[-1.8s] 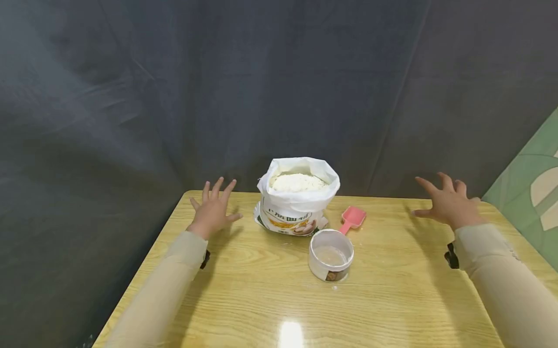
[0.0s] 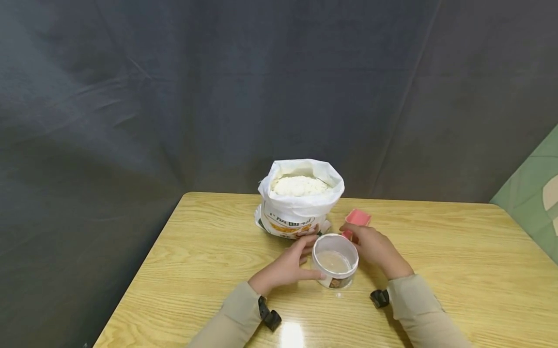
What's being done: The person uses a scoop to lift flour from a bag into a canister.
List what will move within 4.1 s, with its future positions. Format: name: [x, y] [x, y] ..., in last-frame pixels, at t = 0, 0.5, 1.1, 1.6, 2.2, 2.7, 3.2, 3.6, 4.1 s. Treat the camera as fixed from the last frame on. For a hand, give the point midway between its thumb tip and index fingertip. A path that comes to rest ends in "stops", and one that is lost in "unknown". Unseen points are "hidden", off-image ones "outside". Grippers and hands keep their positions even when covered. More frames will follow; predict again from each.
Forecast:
pink plastic scoop: [356, 220] [357, 222] [362, 216] [372, 207] [384, 197] [387, 185] [362, 175] [342, 177] [326, 179]
right hand: [349, 237] [351, 235] [362, 220] [386, 204] [413, 196] [422, 182] [393, 167] [367, 167] [347, 171]

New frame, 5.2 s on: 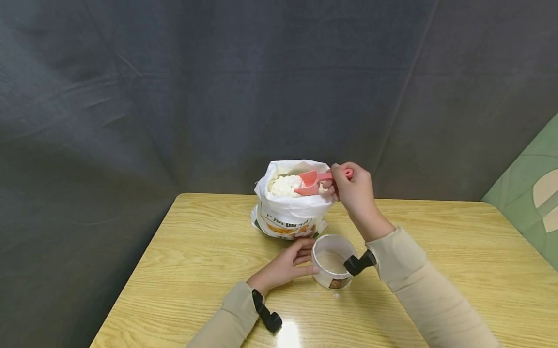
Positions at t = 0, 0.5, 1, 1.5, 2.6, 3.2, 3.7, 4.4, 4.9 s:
pink plastic scoop: [316, 181] [319, 179] [324, 178] [333, 175] [372, 202] [368, 219] [360, 229] [352, 237] [353, 238]
right hand: [339, 171] [345, 170] [350, 167] [361, 167] [406, 194] [397, 202] [384, 207] [372, 212] [371, 212]

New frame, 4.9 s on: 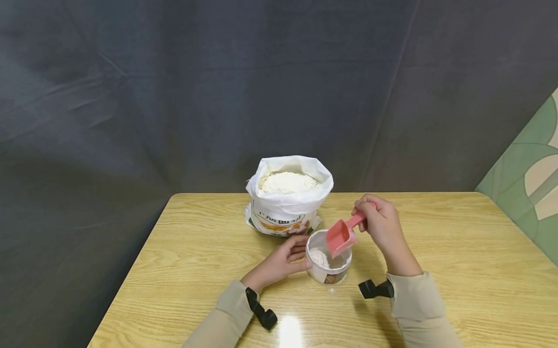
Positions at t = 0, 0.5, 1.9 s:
pink plastic scoop: [345, 233] [349, 230] [344, 175]
right hand: [363, 207] [369, 204] [382, 156]

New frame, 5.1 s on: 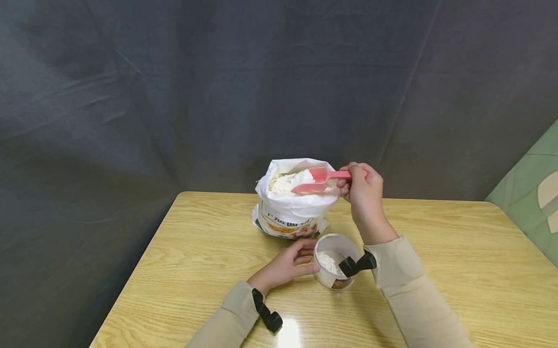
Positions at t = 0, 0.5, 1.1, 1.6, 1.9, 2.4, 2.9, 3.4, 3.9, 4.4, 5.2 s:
pink plastic scoop: [322, 178] [331, 178] [354, 186] [369, 206] [371, 214] [362, 227] [350, 237] [342, 242] [343, 244] [344, 244] [351, 242]
right hand: [353, 167] [363, 170] [389, 180] [402, 194] [404, 199] [390, 203] [369, 211] [358, 217] [355, 218] [354, 218] [362, 216]

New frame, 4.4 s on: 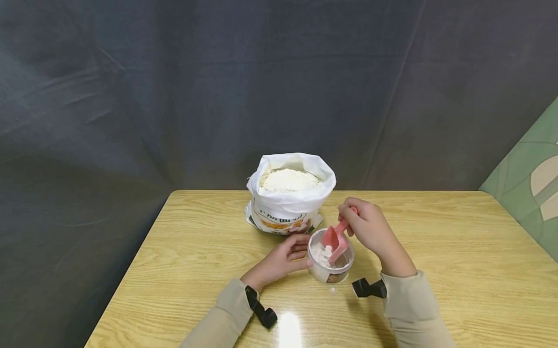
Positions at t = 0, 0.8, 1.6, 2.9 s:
pink plastic scoop: [337, 239] [344, 237] [349, 226] [329, 163]
right hand: [347, 213] [355, 211] [375, 198] [354, 146]

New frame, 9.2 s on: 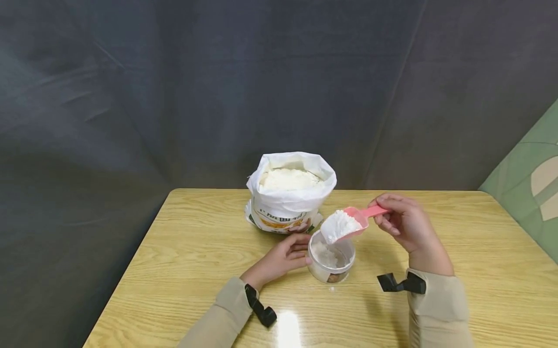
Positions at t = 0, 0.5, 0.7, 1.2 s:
pink plastic scoop: [356, 219] [349, 234] [344, 239] [342, 244]
right hand: [382, 204] [370, 212] [364, 217] [357, 223]

